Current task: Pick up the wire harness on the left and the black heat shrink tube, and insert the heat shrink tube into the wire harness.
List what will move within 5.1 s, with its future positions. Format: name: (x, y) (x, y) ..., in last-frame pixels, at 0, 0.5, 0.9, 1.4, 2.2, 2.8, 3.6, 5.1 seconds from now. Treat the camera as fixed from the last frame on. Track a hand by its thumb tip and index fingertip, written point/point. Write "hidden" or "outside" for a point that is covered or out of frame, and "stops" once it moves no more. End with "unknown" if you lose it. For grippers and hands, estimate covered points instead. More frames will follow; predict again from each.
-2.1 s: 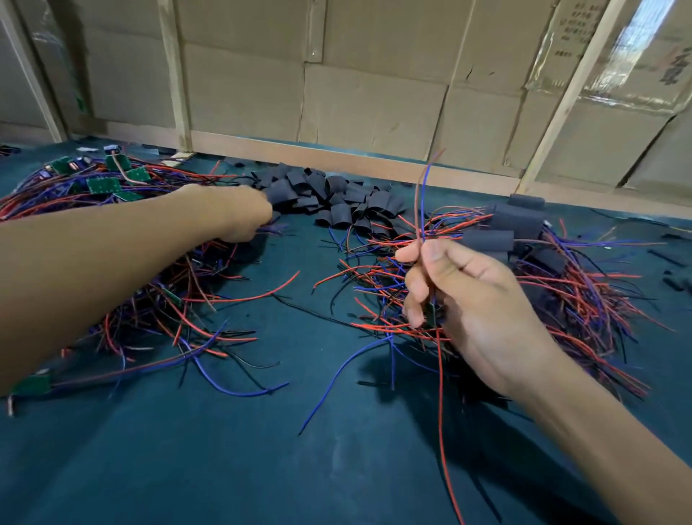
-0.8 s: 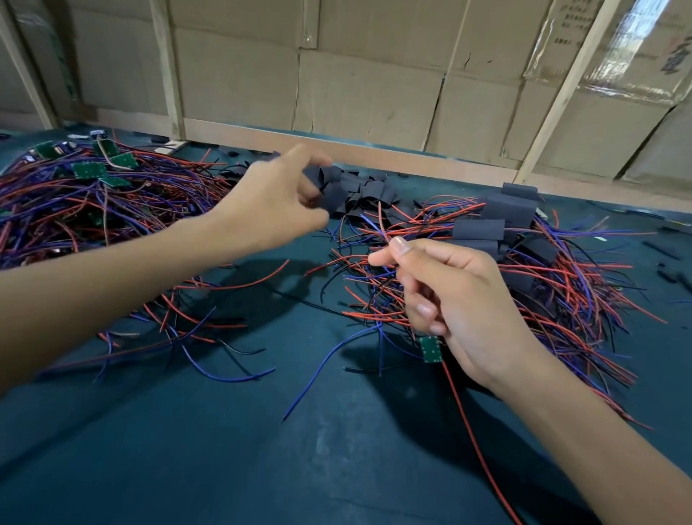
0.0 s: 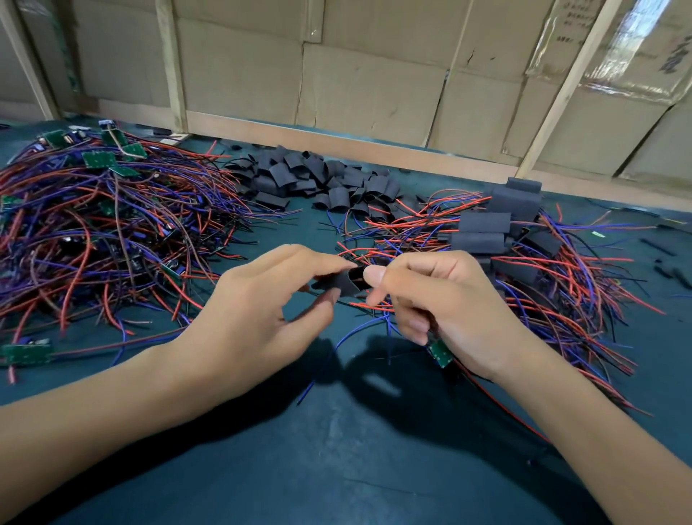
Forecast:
wire harness with green circuit board: (439, 352) (406, 307) (379, 260) (355, 273) (362, 298) (360, 289) (348, 280) (463, 277)
black heat shrink tube: (344, 281) (291, 222) (264, 212) (319, 264) (339, 294) (340, 286) (339, 280) (461, 277)
left hand: (329, 292)/(348, 265) (279, 226)/(285, 209) (257, 227)/(262, 193) (302, 270)/(313, 238) (320, 302)/(335, 269) (315, 290)/(336, 261) (316, 282)/(335, 251) (283, 238)/(275, 242)
right hand: (370, 272)/(374, 304) (375, 316)/(356, 302) (399, 270)/(387, 266) (373, 281)/(370, 272) (384, 302)/(385, 304) (376, 287)/(365, 281) (370, 282)/(367, 273) (484, 276)/(467, 266)

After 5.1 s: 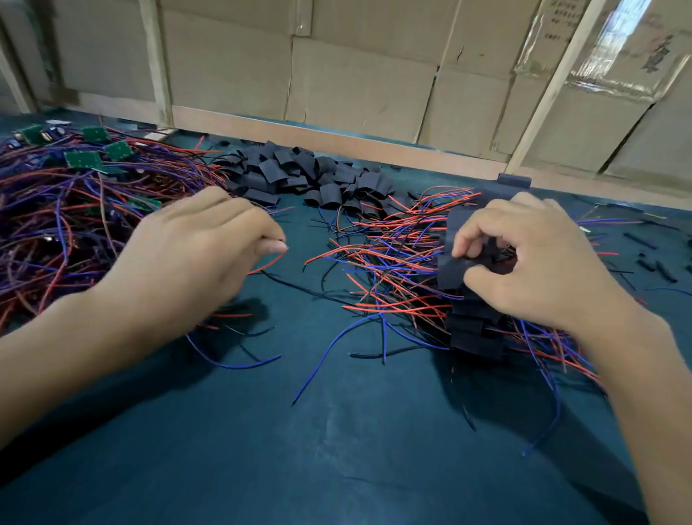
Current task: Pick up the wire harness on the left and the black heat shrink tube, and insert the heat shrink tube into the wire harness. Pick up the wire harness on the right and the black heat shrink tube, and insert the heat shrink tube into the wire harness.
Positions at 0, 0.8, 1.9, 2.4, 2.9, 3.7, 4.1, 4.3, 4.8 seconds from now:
wire harness with green circuit board: hidden (298, 344) (352, 282) (379, 308) (409, 288) (419, 291) (439, 288) (430, 298) (433, 298)
left hand: (277, 236)/(268, 239) (280, 208)/(306, 214) (330, 278)/(333, 280) (280, 160)/(271, 181) (264, 215)/(256, 207) (294, 207)/(319, 171) (278, 253)/(277, 177) (285, 268)/(293, 195) (285, 265)/(293, 199)
right hand: (478, 271)/(461, 262) (321, 355)/(308, 309) (359, 265)/(336, 270) (360, 300)/(343, 301) (369, 275)/(360, 285) (373, 272)/(373, 275) (384, 260)/(410, 275) (379, 277)/(398, 295) (387, 274)/(396, 283)

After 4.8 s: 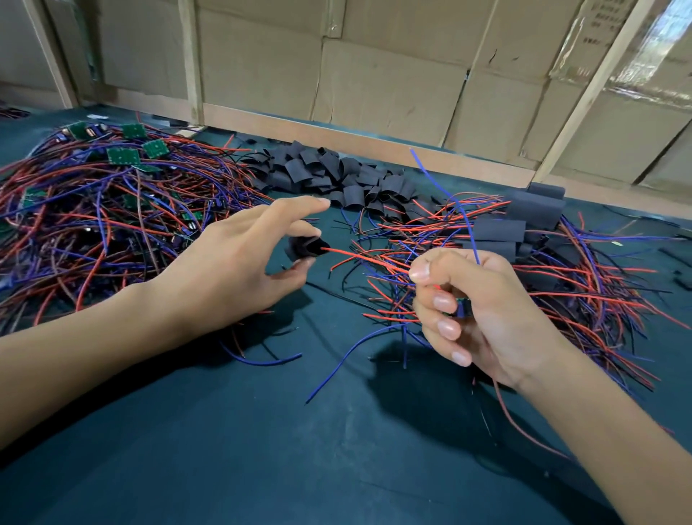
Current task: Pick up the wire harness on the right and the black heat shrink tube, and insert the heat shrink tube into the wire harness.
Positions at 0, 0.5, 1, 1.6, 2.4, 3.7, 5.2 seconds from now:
wire harness with green circuit board: (461, 307) (425, 317) (392, 283) (375, 283) (368, 295) (364, 300) (352, 292)
black heat shrink tube: (307, 247) (312, 260) (301, 242) (333, 279) (342, 295) (339, 300) (339, 292)
left hand: (310, 265)/(322, 201) (312, 260)/(330, 212) (305, 259)/(315, 189) (340, 292)/(363, 230) (349, 306)/(368, 254) (346, 308)/(367, 260) (344, 306)/(357, 238)
right hand: (414, 281)/(423, 290) (385, 306)/(374, 277) (410, 293)/(390, 264) (392, 296)/(384, 267) (374, 311)/(372, 283) (372, 312)/(370, 301) (359, 302)/(344, 274)

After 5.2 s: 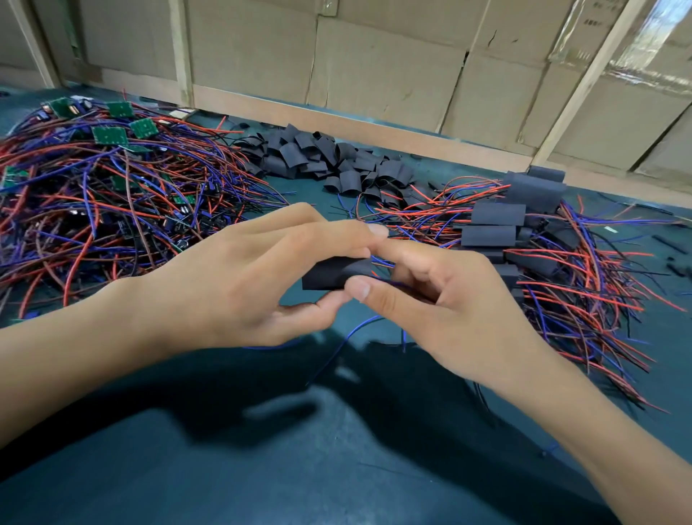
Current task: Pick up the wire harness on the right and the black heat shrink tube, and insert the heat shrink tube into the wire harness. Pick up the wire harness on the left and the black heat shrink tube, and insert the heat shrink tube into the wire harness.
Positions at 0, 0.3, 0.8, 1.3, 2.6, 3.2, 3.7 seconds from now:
wire harness with green circuit board: (351, 274) (425, 219) (515, 238) (516, 256) hidden hidden hidden
black heat shrink tube: (337, 274) (425, 219) (517, 238) (518, 256) hidden hidden hidden
wire harness with green circuit board: hidden hidden hidden (274, 176) (367, 235) (417, 197) (478, 213)
left hand: (342, 289)/(356, 218) (311, 218)/(314, 170) (216, 213)/(206, 192) (274, 182)/(263, 160) (322, 223)/(329, 211) (308, 167)/(312, 165) (340, 189)/(331, 187)
right hand: (358, 285)/(342, 256) (442, 224)/(444, 220) (520, 252)/(516, 225) (556, 232)/(520, 219) (422, 255)/(416, 243) (499, 181)/(497, 186) (528, 182)/(513, 181)

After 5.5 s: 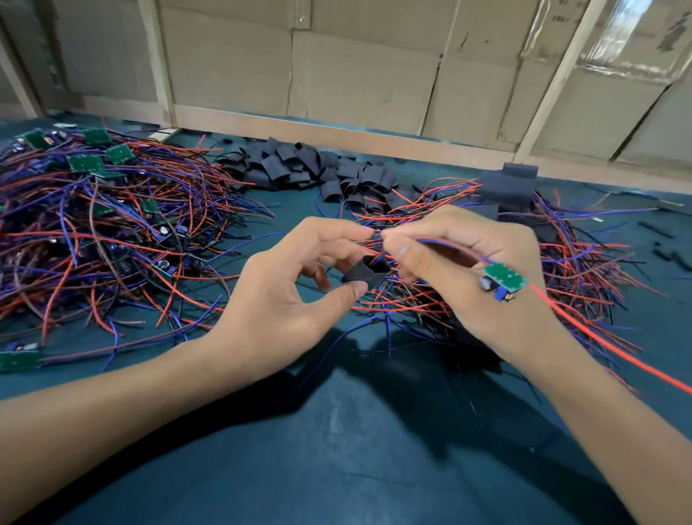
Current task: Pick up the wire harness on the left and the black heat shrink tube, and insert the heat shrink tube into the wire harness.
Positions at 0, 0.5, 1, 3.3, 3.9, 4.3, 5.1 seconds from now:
wire harness with green circuit board: hidden (469, 208) (427, 211) (372, 250) stops
black heat shrink tube: (365, 274) (332, 234) (313, 225) (347, 250) (349, 255) (354, 257) (360, 252)
left hand: (362, 283)/(365, 228) (333, 240)/(323, 195) (314, 234)/(309, 195) (336, 263)/(350, 224) (335, 264)/(352, 228) (336, 264)/(350, 231) (345, 264)/(350, 226)

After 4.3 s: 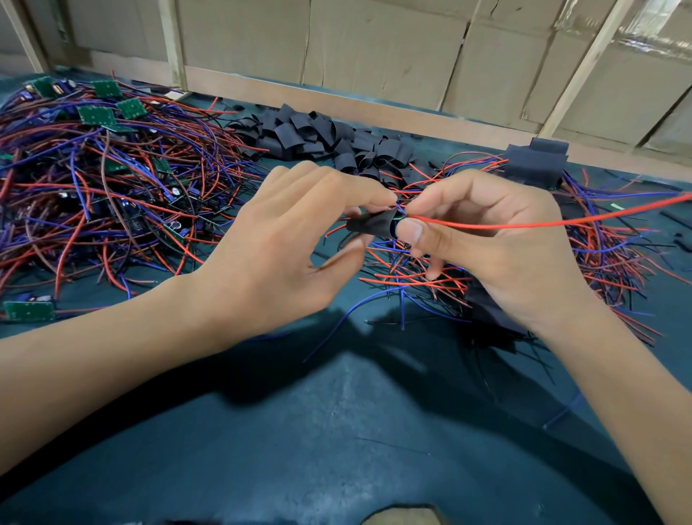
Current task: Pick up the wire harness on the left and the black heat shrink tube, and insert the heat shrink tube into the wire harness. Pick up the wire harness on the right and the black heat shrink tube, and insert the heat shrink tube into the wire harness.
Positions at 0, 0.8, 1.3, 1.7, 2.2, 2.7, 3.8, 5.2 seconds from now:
wire harness with green circuit board: (397, 223) (397, 218) (397, 216) (397, 215) (392, 222) (556, 122) hidden (543, 202)
black heat shrink tube: (375, 224) (382, 219) (382, 219) (380, 218) (382, 224) (556, 122) hidden (541, 202)
left hand: (356, 231)/(374, 196) (367, 231)/(374, 191) (367, 233)/(375, 188) (364, 229)/(374, 191) (371, 235)/(382, 192) (250, 179)/(246, 152) unknown
right hand: (408, 228)/(401, 218) (412, 221)/(428, 216) (425, 213)/(423, 208) (422, 205)/(422, 207) (405, 227)/(406, 207) (584, 111)/(585, 114) unknown

